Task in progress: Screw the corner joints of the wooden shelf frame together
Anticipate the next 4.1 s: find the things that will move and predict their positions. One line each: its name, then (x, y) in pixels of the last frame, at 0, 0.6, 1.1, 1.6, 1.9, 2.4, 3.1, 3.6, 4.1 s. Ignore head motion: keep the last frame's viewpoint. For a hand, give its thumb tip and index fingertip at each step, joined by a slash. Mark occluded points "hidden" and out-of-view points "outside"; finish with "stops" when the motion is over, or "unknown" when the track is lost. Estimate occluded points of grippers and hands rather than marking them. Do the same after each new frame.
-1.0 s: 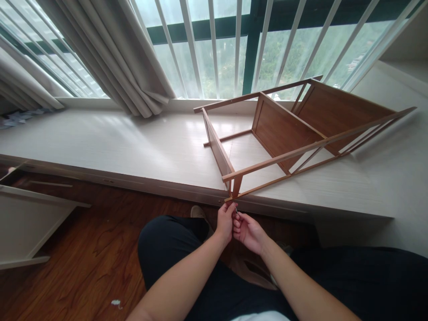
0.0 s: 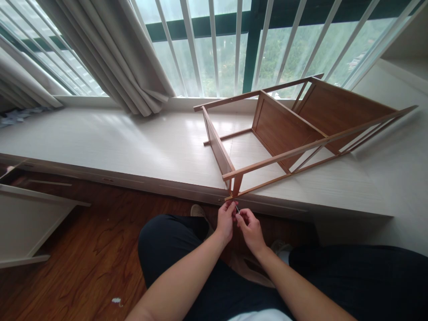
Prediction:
right hand: (237, 215)/(237, 216) (237, 215)/(237, 216) (237, 215)/(237, 215) (236, 214)/(236, 215) (237, 213)/(235, 214) (241, 210)/(239, 214) (243, 208)/(239, 213) (241, 210)/(238, 215) (240, 210)/(236, 216)

